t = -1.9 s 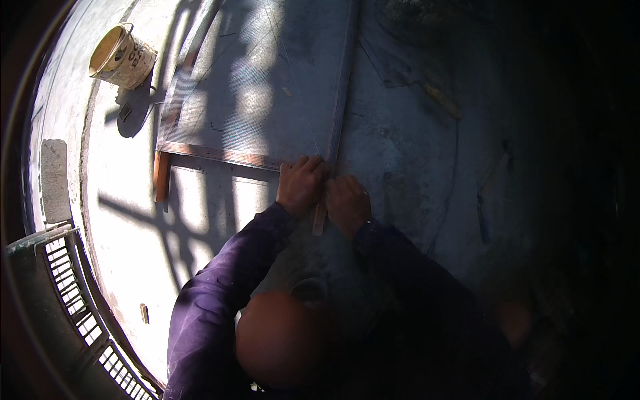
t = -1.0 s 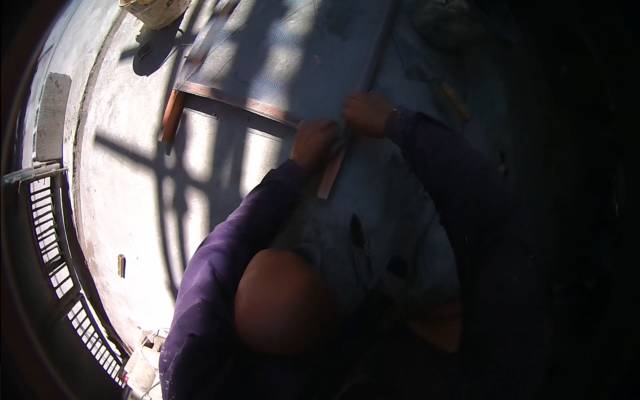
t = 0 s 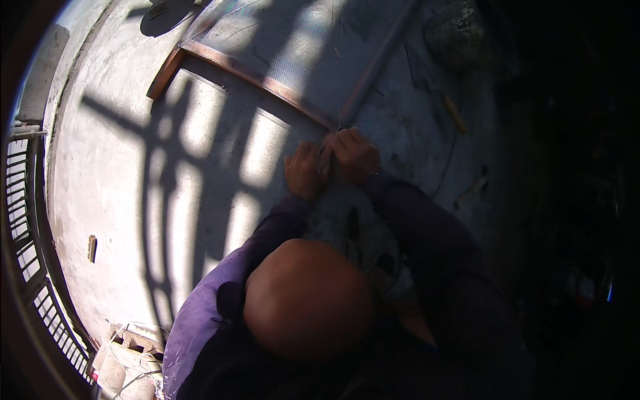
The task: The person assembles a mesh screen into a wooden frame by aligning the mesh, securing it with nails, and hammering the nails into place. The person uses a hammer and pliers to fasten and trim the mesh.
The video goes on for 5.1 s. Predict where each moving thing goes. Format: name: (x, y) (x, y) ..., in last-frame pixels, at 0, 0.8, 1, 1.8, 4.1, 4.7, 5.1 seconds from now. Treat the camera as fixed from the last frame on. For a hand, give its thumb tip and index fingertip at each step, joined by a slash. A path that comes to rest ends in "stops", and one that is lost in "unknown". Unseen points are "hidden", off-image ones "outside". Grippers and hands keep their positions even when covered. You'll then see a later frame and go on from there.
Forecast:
right hand: (337, 150)/(335, 144) (348, 116)/(347, 112) (336, 111)/(331, 108) (328, 145)/(328, 140) (337, 126)/(335, 117) (328, 121)/(333, 131) (325, 130)/(336, 138)

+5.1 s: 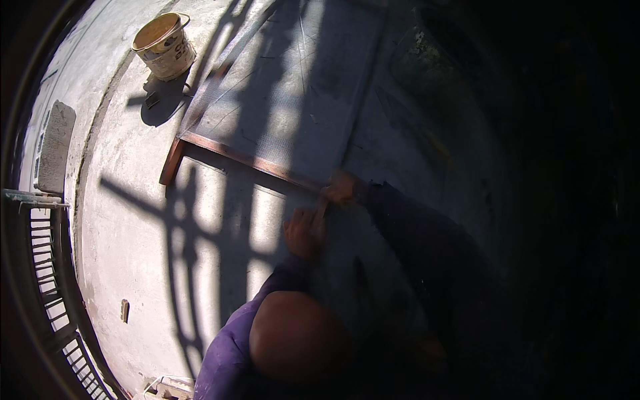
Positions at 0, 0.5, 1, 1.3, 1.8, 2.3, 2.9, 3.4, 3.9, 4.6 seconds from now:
claw hammer with wooden handle: (479, 201) (479, 201) (468, 208) (475, 210) (559, 195) (371, 197) (401, 195) (377, 201) (398, 168) (352, 217)
left hand: (320, 220)/(314, 210) (296, 231)/(285, 214) (295, 216)/(283, 197) (295, 220)/(292, 197) (300, 222)/(287, 199) (298, 230)/(288, 222) (301, 232)/(293, 226) stops
right hand: (319, 190)/(331, 195) (320, 198)/(334, 207) (478, 199)/(484, 202) (478, 194)/(477, 198) (549, 185)/(551, 182) (368, 208)/(369, 206) (371, 227)/(375, 231) (360, 232)/(364, 234) (383, 191)/(382, 204) (353, 236)/(361, 237)

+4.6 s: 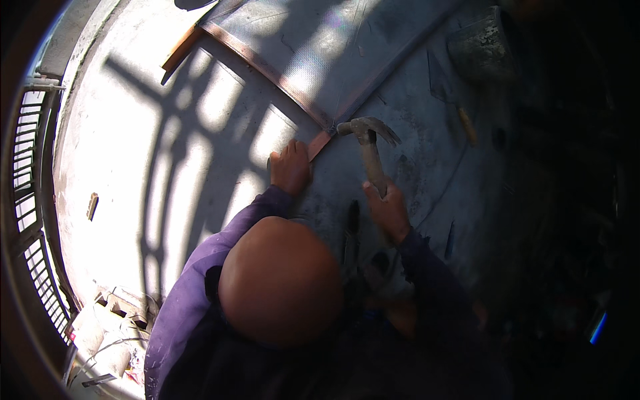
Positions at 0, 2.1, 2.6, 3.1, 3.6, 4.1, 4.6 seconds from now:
claw hammer with wooden handle: (371, 158) (436, 209) stops

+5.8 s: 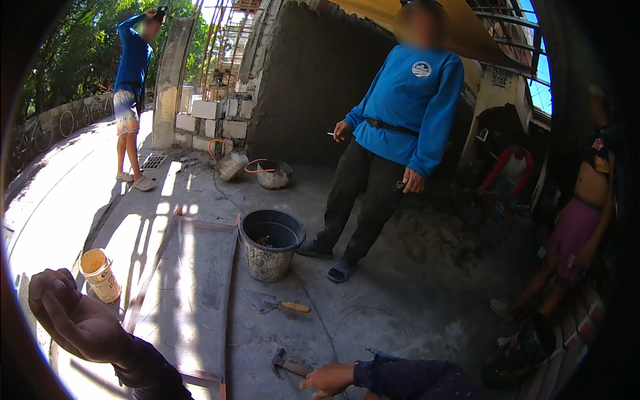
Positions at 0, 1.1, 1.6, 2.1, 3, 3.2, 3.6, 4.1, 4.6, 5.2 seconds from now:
left hand: (44, 295)/(45, 275) (64, 277)/(64, 257) (61, 282)/(63, 264) (59, 283)/(61, 261) (224, 389)/(225, 390) (223, 387)/(222, 386) (223, 385)/(228, 390) (224, 383)/(224, 386) (223, 386)/(223, 390) (222, 384)/(218, 386)
right hand: (318, 397)/(309, 389) (318, 397)/(308, 389) (319, 396)/(308, 388) (320, 397)/(307, 389) (338, 399)/(327, 390) (338, 397)/(328, 387) outside/(308, 393) (237, 388)/(225, 374) (242, 397)/(225, 375) outside/(224, 376)

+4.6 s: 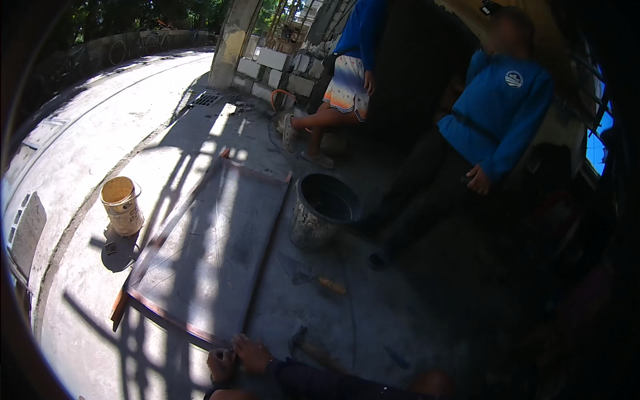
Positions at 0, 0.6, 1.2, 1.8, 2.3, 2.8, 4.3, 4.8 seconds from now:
left hand: (227, 351)/(225, 354) (227, 349)/(222, 350) (225, 345)/(211, 342) (236, 370)/(222, 361) (220, 376)/(204, 360) unknown
right hand: (244, 367)/(233, 341) (243, 371)/(233, 341) (242, 369)/(232, 341) outside/(287, 388) (284, 393)/(280, 376) (327, 358)/(319, 337) (344, 374)/(333, 356) (363, 321)/(353, 307)

